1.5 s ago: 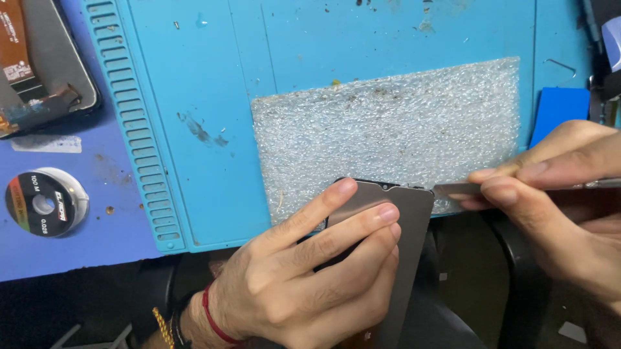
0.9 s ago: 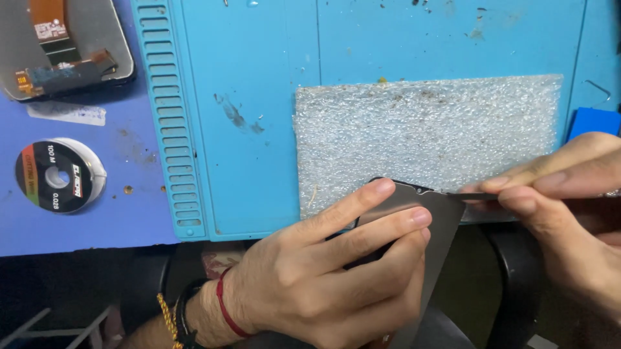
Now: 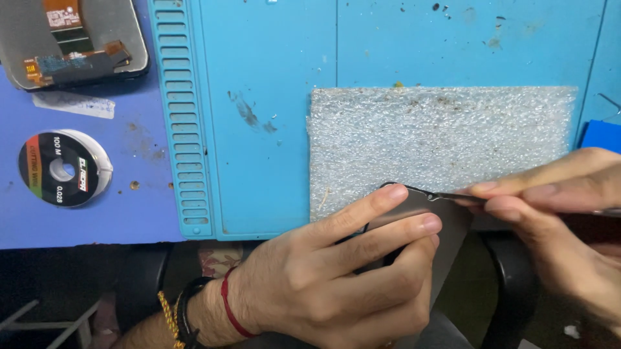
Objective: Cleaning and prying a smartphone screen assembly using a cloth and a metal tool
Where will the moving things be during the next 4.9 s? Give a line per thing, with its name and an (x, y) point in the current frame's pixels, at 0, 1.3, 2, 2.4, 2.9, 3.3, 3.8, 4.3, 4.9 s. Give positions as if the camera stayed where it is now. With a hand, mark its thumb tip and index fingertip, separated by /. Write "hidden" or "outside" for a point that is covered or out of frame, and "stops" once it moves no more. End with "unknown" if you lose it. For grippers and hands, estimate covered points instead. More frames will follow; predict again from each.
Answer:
grey phone screen assembly with orange flex cable: (383, 286) (382, 288) (380, 291) (379, 285) (382, 288) (407, 332) outside (433, 343) (432, 335)
metal double-ended pry tool: (582, 209) (587, 205) (581, 204) (587, 191) (585, 193) (559, 182) (521, 166) (512, 152) (517, 134)
left hand: (411, 286)/(415, 281) (408, 286)/(413, 281) (409, 298)/(418, 279) (413, 277)/(415, 276) (414, 291)/(418, 274) (448, 329)/(464, 308) outside/(479, 329) (464, 340)/(474, 320) (473, 326)/(471, 315)
right hand: (551, 235)/(534, 196) (511, 188)/(522, 203) (517, 228)/(521, 185) (521, 183)/(551, 176) (494, 171)/(505, 204) outside (480, 202)/(493, 226) (472, 191)/(482, 222) (481, 175)/(478, 204)

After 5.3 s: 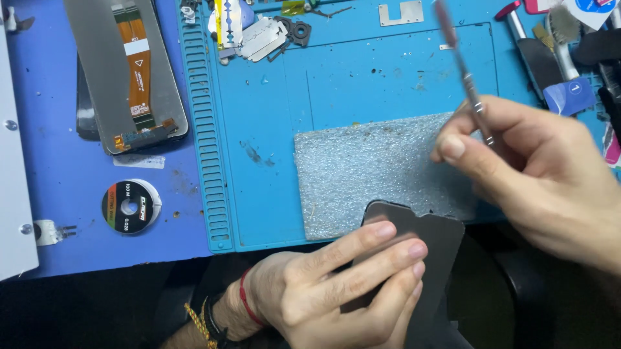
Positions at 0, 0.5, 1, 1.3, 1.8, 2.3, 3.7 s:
grey phone screen assembly with orange flex cable: (388, 301) (370, 281) (367, 282) (366, 283) (366, 284) (371, 271) (379, 268)
metal double-ended pry tool: (473, 95) (510, 135) (438, 156) (426, 165) (467, 135) (587, 77) (604, 90)
left hand: (407, 281)/(419, 286) (388, 266)/(398, 263) (379, 285)/(399, 263) (377, 285)/(397, 269) (382, 283)/(401, 264) (382, 258)/(393, 253) (390, 249)/(398, 248)
right hand: (445, 140)/(439, 158) (442, 157)/(437, 162) (413, 191)/(416, 200) (422, 192)/(430, 205) (449, 153)/(448, 168) (548, 103)/(543, 123) (560, 105)/(558, 113)

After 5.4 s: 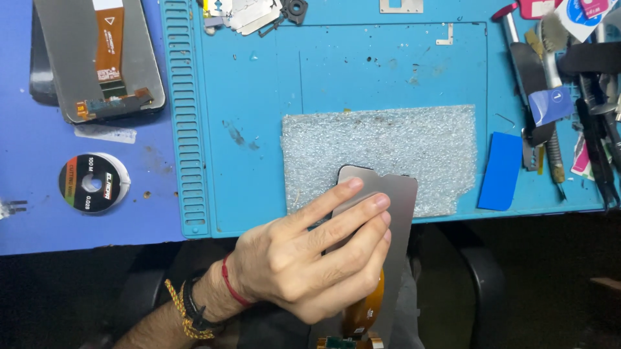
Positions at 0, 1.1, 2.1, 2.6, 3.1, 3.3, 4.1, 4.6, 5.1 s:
grey phone screen assembly with orange flex cable: (364, 262) (371, 251) (359, 245) (342, 229) (338, 227) (333, 231) (331, 235) (328, 245) (370, 202)
metal double-ended pry tool: hidden (577, 315) (534, 120) (499, 134) (469, 146) (466, 150) (459, 150) (444, 140) (463, 130)
left hand: (375, 249)/(382, 243) (381, 238)/(389, 230) (370, 220)/(373, 216) (352, 213)/(362, 212) (341, 223)/(357, 219) (338, 223)/(353, 222) (334, 235)/(352, 226) (333, 235)/(350, 227) (340, 230)/(369, 207)

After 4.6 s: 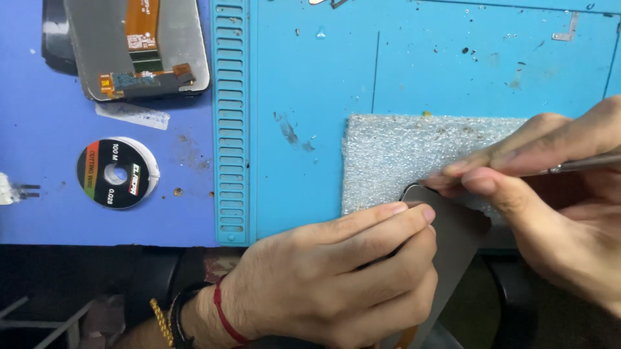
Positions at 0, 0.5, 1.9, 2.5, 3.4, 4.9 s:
grey phone screen assembly with orange flex cable: (400, 287) (452, 236) (429, 300) (397, 279) (358, 299) (454, 189)
metal double-ended pry tool: (558, 169) (599, 163) outside (577, 165) outside outside
left hand: (413, 280)/(425, 265) (409, 264)/(448, 240) (436, 279)/(440, 277) (413, 269)/(424, 262) (308, 347)/(350, 335) (518, 212)/(523, 194)
right hand: (465, 158)/(465, 182) (460, 175)/(471, 177) (474, 177)/(521, 179) (482, 161)/(498, 172) (506, 138)/(557, 132) (616, 176)/outside

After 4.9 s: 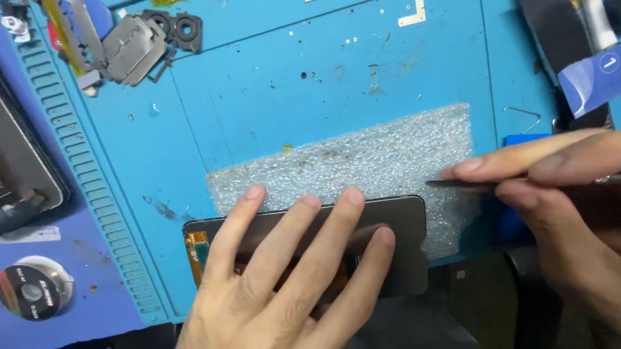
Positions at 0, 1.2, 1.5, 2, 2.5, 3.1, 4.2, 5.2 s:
grey phone screen assembly with orange flex cable: (307, 252) (310, 262) (310, 261) (315, 261) (312, 259) (310, 259) (290, 327) (272, 275)
metal double-ended pry tool: (582, 181) (586, 201) (580, 196) (580, 191) (579, 182) (589, 186) (606, 171) (582, 231)
left hand: (376, 263)/(387, 235) (419, 259)/(424, 253) (420, 259)/(423, 251) (424, 254)/(426, 249) (422, 256)/(424, 248) (419, 260)/(423, 248) outside/(340, 250) (367, 326)/(338, 205)
right hand: (515, 170)/(524, 168) (535, 207)/(492, 194) (532, 207)/(501, 195) (502, 194)/(473, 195) (495, 172)/(471, 189) (499, 166)/(488, 188) (507, 161)/(524, 168) (511, 198)/(531, 195)

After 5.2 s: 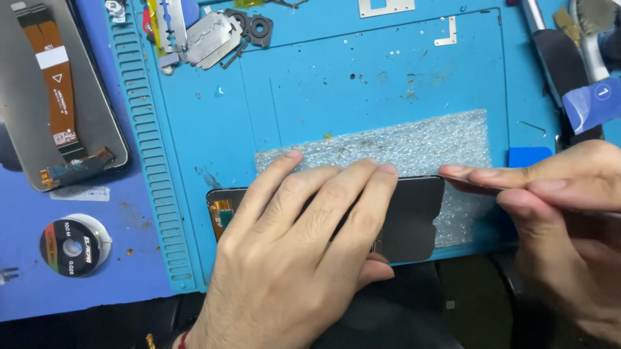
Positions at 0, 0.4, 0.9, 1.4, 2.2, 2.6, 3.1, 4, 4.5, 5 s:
grey phone screen assembly with orange flex cable: (328, 223) (318, 224) (316, 226) (323, 220) stops
metal double-ended pry tool: (582, 210) (566, 205) (574, 189) (574, 189) (573, 190) (581, 192) (581, 179) (589, 175) (598, 161) (591, 165)
left hand: (413, 261)/(386, 171) (387, 228)/(377, 169) (384, 225)/(370, 174) (380, 292)/(368, 180) (386, 289)/(369, 174) (390, 281)/(376, 171) (392, 283)/(380, 172) (395, 281)/(381, 171) (395, 284)/(385, 172) (398, 279)/(386, 171)
right hand: (523, 185)/(540, 182) (526, 185)/(521, 189) (483, 172)/(460, 182) (497, 169)/(470, 172) (497, 161)/(474, 173) (513, 161)/(486, 179) (498, 157)/(472, 167) (504, 155)/(495, 169) (497, 143)/(477, 165) (485, 154)/(473, 165)

